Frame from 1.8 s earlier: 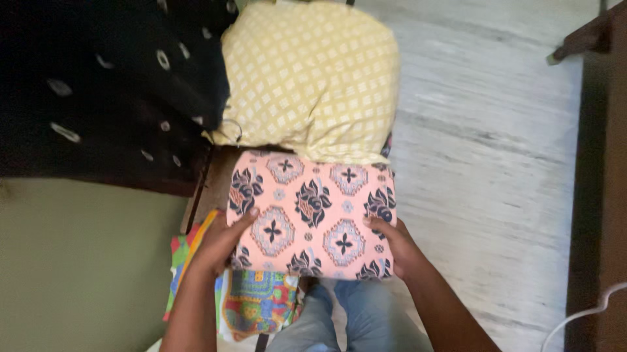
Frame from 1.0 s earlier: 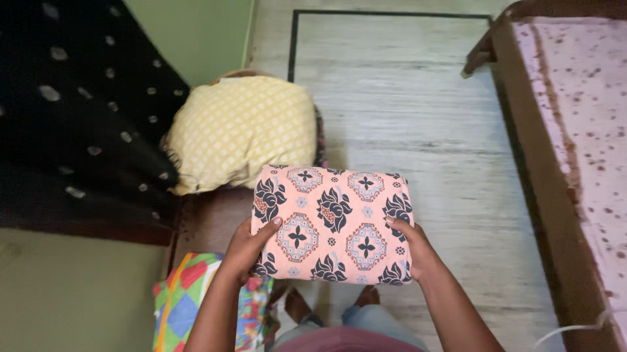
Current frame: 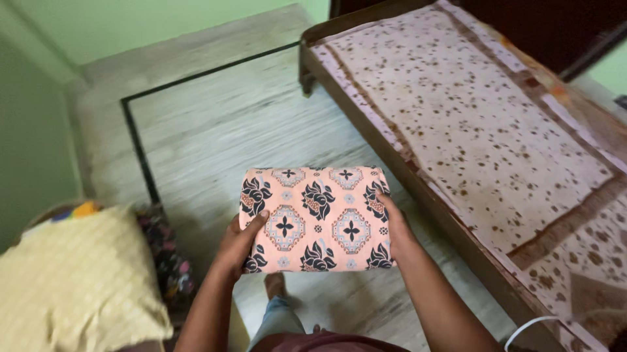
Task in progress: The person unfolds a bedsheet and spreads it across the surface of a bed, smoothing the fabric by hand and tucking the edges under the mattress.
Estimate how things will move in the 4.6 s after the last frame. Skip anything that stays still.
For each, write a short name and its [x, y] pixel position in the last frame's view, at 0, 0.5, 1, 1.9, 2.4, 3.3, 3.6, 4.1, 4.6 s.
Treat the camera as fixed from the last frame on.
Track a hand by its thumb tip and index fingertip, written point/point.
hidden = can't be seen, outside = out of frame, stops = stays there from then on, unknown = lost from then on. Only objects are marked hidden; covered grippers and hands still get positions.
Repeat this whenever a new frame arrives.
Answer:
peach floral patterned bedsheet: [315, 219] [340, 169] [374, 150] [496, 131] [513, 123] [528, 120] [527, 127] [534, 132] [527, 140]
left hand: [264, 214]/[262, 214] [297, 146]/[292, 146] [337, 117]/[335, 120] [459, 97]/[456, 98] [480, 92]/[474, 95] [524, 86]/[518, 91] [524, 96]/[522, 97] [543, 107]/[542, 106] [532, 130]/[545, 120]
right hand: [378, 195]/[361, 200] [401, 167]/[391, 168] [432, 165]/[422, 166] [556, 155]/[541, 158] [567, 145]/[554, 151] [544, 150]/[537, 155] [535, 156]/[530, 160] [526, 154]/[524, 158] [512, 163]/[504, 168]

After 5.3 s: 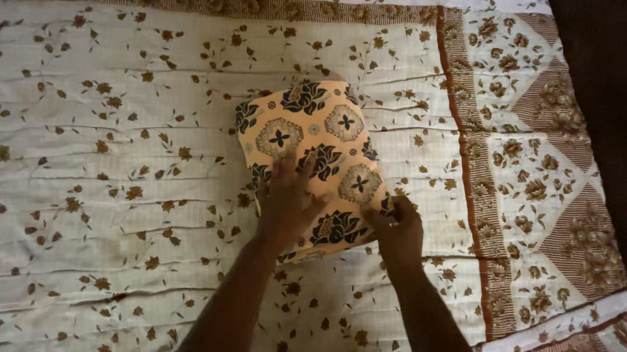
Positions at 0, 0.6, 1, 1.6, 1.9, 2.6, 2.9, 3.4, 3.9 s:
peach floral patterned bedsheet: [312, 168] [229, 173] [214, 199] [218, 190] [307, 161] [349, 173] [340, 173] [284, 179] [277, 179]
left hand: [328, 197]/[310, 160] [187, 207]/[182, 184] [158, 238]/[121, 216] [169, 224]/[150, 202] [254, 190]/[232, 165] [303, 205]/[260, 183] [265, 197]/[256, 183] [139, 194]/[163, 198] [254, 230]/[207, 192]
right hand: [367, 212]/[374, 206] [178, 295]/[177, 263] [293, 220]/[328, 190] [329, 190]/[332, 178] [435, 178]/[434, 171] [364, 209]/[387, 194] [316, 203]/[346, 174] [209, 259]/[220, 217] [258, 211]/[256, 216]

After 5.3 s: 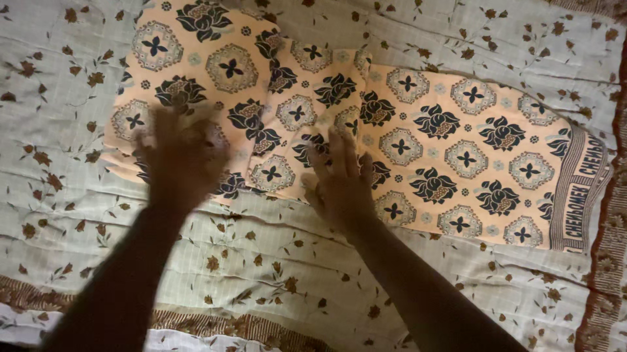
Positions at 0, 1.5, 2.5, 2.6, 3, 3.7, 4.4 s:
peach floral patterned bedsheet: [338, 122] [443, 152] [542, 181] [543, 180] [550, 181] [550, 172] [481, 159]
left hand: [224, 157]/[208, 117] [506, 231]/[533, 201] outside outside outside [544, 209]/[561, 173] [371, 162]/[377, 107]
right hand: [307, 190]/[312, 147] [590, 200]/[584, 201] outside outside outside [580, 204]/[579, 191] [408, 158]/[402, 150]

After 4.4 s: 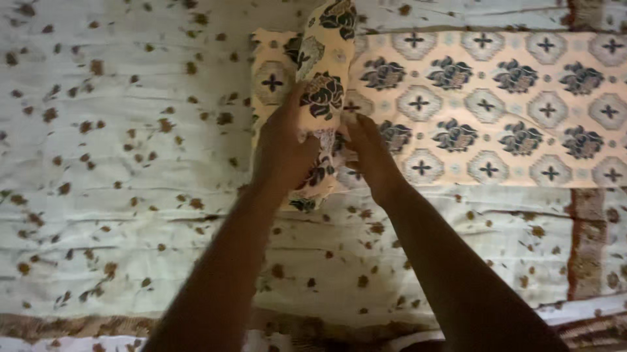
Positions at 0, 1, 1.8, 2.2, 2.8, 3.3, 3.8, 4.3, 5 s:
peach floral patterned bedsheet: [421, 108] [194, 140] [103, 142] [81, 132] [43, 129] outside outside outside [103, 120]
left hand: [314, 134]/[304, 77] [152, 163]/[118, 133] [2, 132]/outside [22, 145]/outside [31, 155]/[14, 126] outside outside outside [81, 81]/[39, 33]
right hand: [354, 123]/[354, 117] [235, 139]/[243, 135] [127, 134]/[147, 119] [146, 145]/[160, 140] [107, 137]/[134, 110] outside outside [12, 153]/outside [205, 89]/[207, 32]

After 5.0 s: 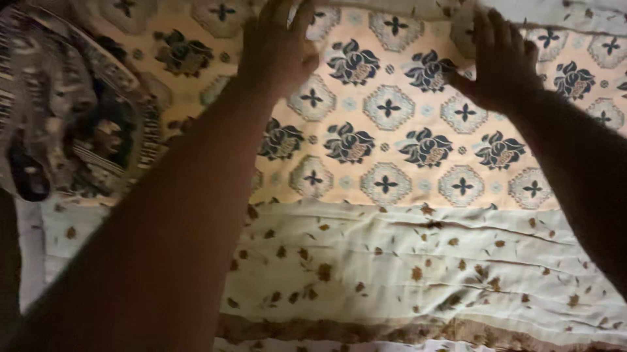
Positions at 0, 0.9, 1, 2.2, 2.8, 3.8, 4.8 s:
peach floral patterned bedsheet: [362, 110] [421, 118] [421, 115] [433, 115] [412, 118] [372, 121] [372, 121]
left hand: [313, 55]/outside [300, 69]/[284, 1] [303, 84]/[289, 18] [329, 112]/[341, 93] [231, 173]/[223, 150] outside unknown
right hand: [447, 81]/[480, 15] [543, 52]/[552, 20] [521, 67]/[538, 32] [474, 152]/[491, 125] [499, 190]/[493, 147] outside unknown

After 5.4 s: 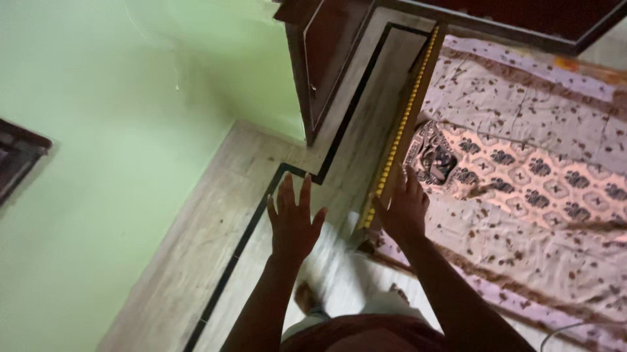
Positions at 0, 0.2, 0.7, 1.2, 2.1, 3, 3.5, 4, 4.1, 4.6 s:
peach floral patterned bedsheet: [544, 184] [544, 184] [544, 184] [544, 184] [544, 184] [525, 170] [482, 185] [492, 175] [490, 174] [490, 167]
left hand: [325, 209]/[305, 176] [309, 198]/[292, 162] [333, 135]/[327, 97] [360, 69]/[362, 40] [443, 64]/[469, 43] [453, 140]/[478, 141] [440, 162]/[463, 175] [460, 128]/[469, 129] [458, 120]/[468, 120] [445, 97]/[452, 95]
right hand: [374, 200]/[401, 166] [366, 198]/[399, 167] [382, 147]/[418, 122] [395, 110]/[434, 87] [435, 113]/[474, 122] [444, 162]/[455, 187] [438, 182]/[441, 198] [461, 142]/[464, 159] [463, 143]/[466, 163] [462, 134]/[463, 141]

